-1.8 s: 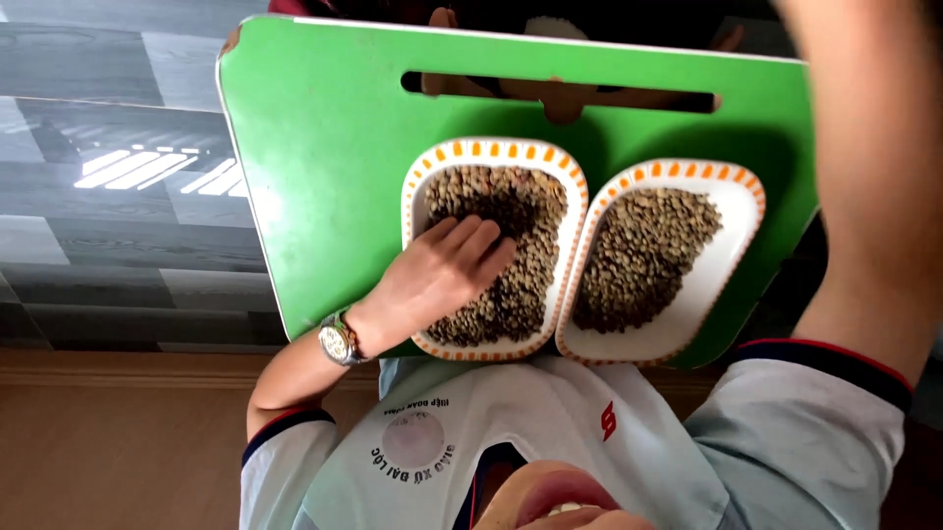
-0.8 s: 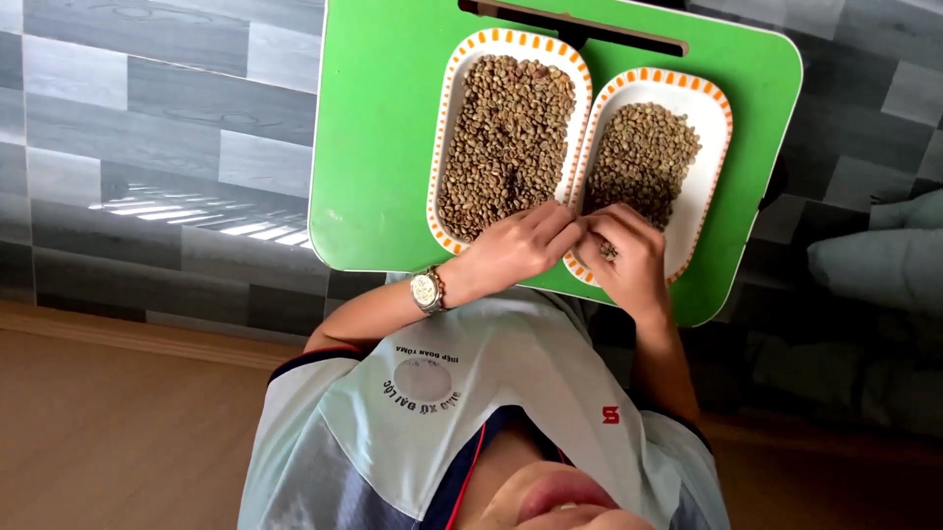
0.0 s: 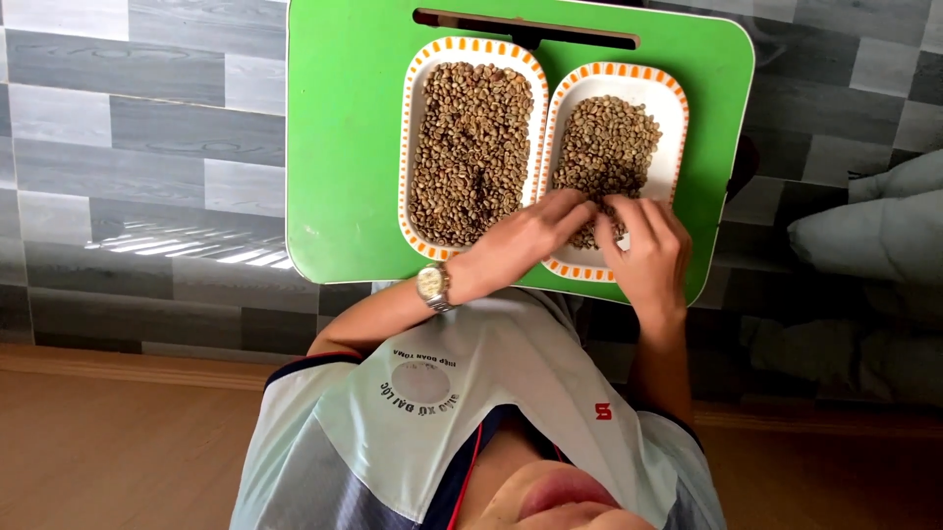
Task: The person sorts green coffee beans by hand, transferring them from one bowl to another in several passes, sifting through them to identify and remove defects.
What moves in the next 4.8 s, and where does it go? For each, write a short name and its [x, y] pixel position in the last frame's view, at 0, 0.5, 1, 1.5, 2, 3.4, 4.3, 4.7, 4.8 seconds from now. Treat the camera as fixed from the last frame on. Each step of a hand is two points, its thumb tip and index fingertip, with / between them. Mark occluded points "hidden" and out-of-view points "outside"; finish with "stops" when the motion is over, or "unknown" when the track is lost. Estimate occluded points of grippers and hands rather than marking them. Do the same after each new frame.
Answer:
pinch of green coffee beans: hidden hidden hidden hidden [480, 203] [478, 219] [543, 224] [588, 225] [589, 224]
left hand: [572, 216]/[580, 213] [466, 237]/[455, 214] [474, 219]/[468, 214] [469, 213]/[467, 209] [471, 211]/[471, 205] [475, 218]/[463, 217] [523, 208]/[526, 221] [563, 214]/[565, 223] [565, 214]/[568, 222]
right hand: [603, 211]/[606, 203] [486, 224]/[494, 210] [490, 216]/[492, 211] [491, 212]/[487, 205] [489, 214]/[487, 204] [483, 213]/[484, 214] [543, 224]/[546, 221] [591, 222]/[590, 225] [594, 222]/[594, 224]

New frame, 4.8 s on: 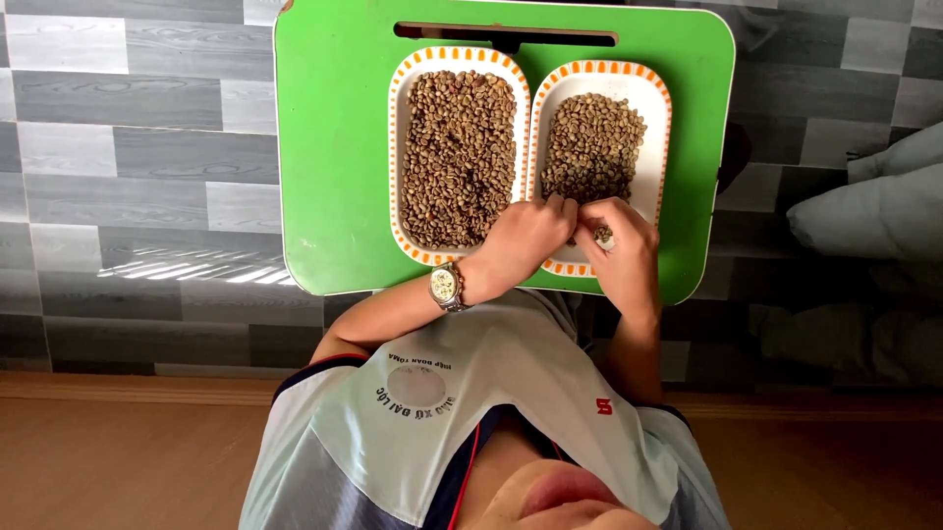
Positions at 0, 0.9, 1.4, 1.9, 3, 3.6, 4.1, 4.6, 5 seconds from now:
pinch of green coffee beans: hidden hidden hidden hidden [494, 194] [545, 208] [540, 216] [518, 210] [555, 202]
left hand: [552, 213]/[556, 220] [465, 187]/[446, 165] [458, 186]/[450, 182] [463, 185]/[454, 186] [486, 199]/[489, 201] [523, 211]/[533, 209] [521, 219]/[522, 224] [497, 219]/[505, 215] [470, 191]/[477, 187]
right hand: [580, 217]/[579, 220] [563, 217]/[567, 206] [557, 219]/[561, 208] [557, 217]/[558, 207] [536, 221]/[536, 214] [541, 209]/[542, 213] [541, 214]/[539, 226] [517, 209]/[515, 219] [556, 202]/[553, 204]

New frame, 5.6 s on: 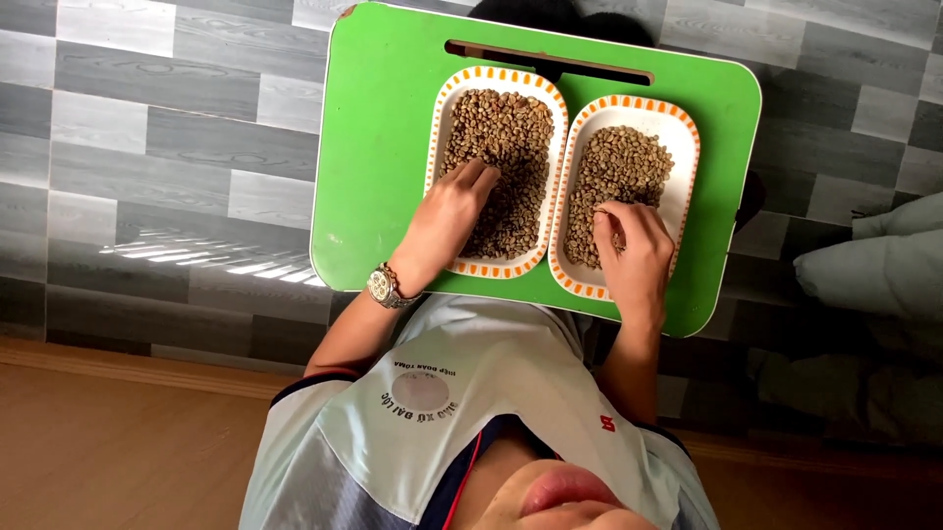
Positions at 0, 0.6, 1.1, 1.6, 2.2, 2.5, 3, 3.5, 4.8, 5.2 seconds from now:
left hand: [480, 182]/[492, 183] [493, 181]/[496, 184] [490, 183]/[501, 188] [570, 217]/[591, 221] [562, 210]/[573, 206] [494, 171]/[485, 166] [483, 195]/[473, 182] [487, 196]/[488, 188] [493, 201]/[488, 201] [492, 201]/[486, 198]
right hand: [604, 210]/[602, 210] [603, 211]/[600, 211] [611, 209]/[608, 206] [611, 209]/[615, 208] [612, 211]/[616, 204] [578, 215]/[586, 206] [517, 200]/[518, 180] [511, 197]/[510, 190] stops

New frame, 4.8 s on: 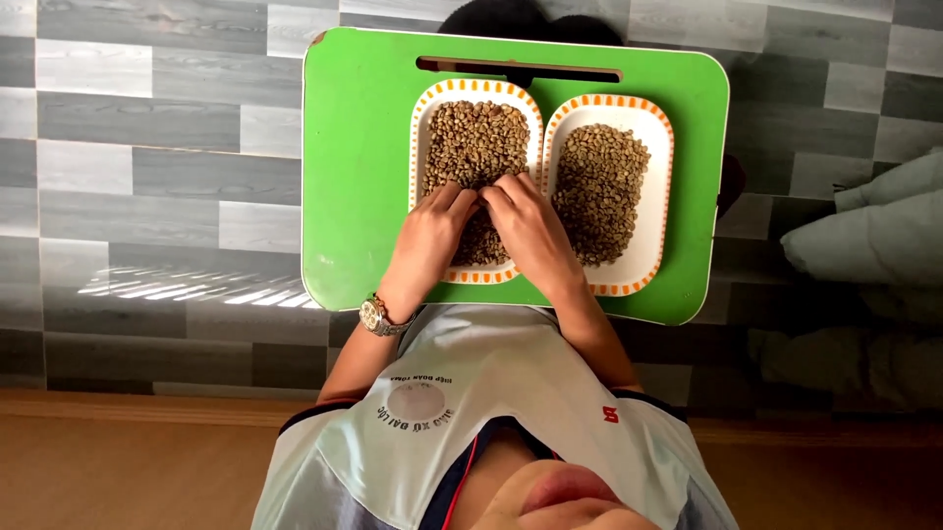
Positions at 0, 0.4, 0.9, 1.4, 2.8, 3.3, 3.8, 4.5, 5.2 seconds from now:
pinch of green coffee beans: [480, 196] [482, 196] [481, 197] [482, 196] [554, 198] [593, 203] hidden hidden hidden
left hand: [475, 205]/[471, 206] [474, 206]/[469, 203] [475, 207]/[467, 205] [477, 212]/[472, 203] [543, 218]/[543, 215] [589, 233]/[575, 222] [519, 204]/[505, 185] [469, 186]/[464, 177] [464, 208]/[456, 209]
right hand: [494, 204]/[485, 194] [492, 202]/[486, 193] [489, 204]/[487, 193] [491, 206]/[485, 191] [571, 206]/[566, 190] [594, 199]/[601, 196] [589, 200]/[600, 203] [580, 212]/[602, 208] [482, 214]/[481, 200]

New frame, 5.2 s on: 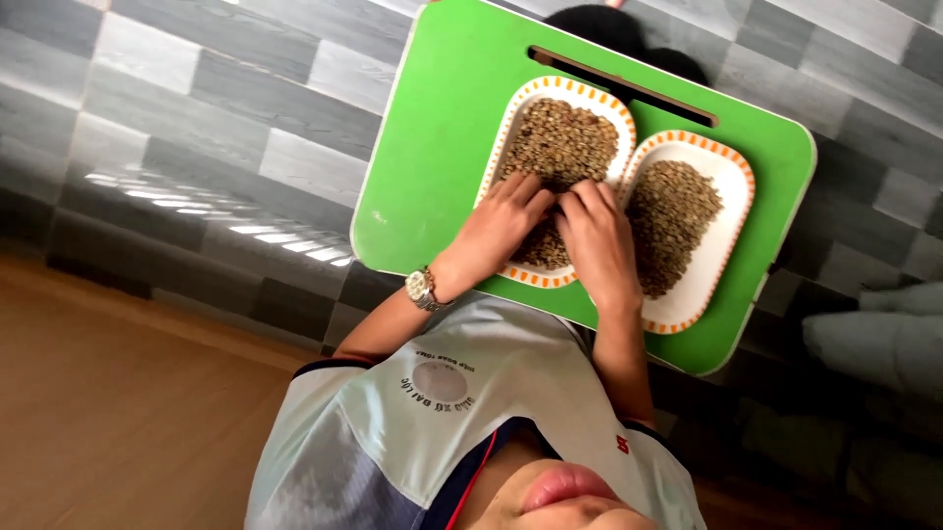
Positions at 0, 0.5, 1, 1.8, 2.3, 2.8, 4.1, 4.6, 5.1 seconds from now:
left hand: [546, 208]/[539, 206] [539, 209]/[539, 204] [543, 211]/[540, 209] [659, 264]/[658, 271] [543, 209]/[537, 187] [539, 206]/[537, 200] [531, 209]/[524, 219] [550, 224]/[536, 229] [560, 224]/[546, 227]
right hand: [556, 217]/[560, 204] [556, 215]/[557, 208] [564, 216]/[564, 214] [672, 252]/[676, 245] [658, 245]/[663, 236] [552, 222]/[560, 195] [548, 222]/[551, 217] [560, 226]/[561, 224] [572, 227]/[572, 223]

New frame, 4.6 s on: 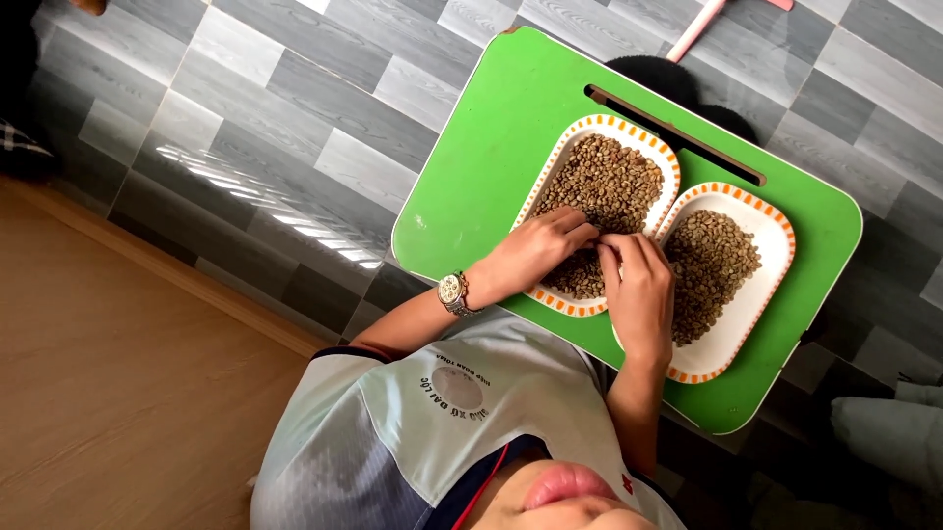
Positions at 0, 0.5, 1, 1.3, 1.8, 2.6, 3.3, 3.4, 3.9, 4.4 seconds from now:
left hand: [593, 241]/[578, 244] [603, 242]/[588, 244] [615, 248]/[604, 245] [629, 260]/[621, 259] [634, 271]/[626, 268] [640, 271]/[636, 269] [648, 282]/[647, 268] [647, 282]/[646, 269] [596, 216]/[592, 207] [572, 237]/[568, 218]
right hand: [600, 246]/[601, 245] [612, 248]/[613, 245] [667, 268]/[669, 263] [693, 285]/[702, 283] [627, 267]/[634, 264] [658, 272]/[660, 271] [635, 280]/[641, 272] [634, 279]/[642, 272] [683, 283]/[689, 280] [607, 239]/[617, 216]

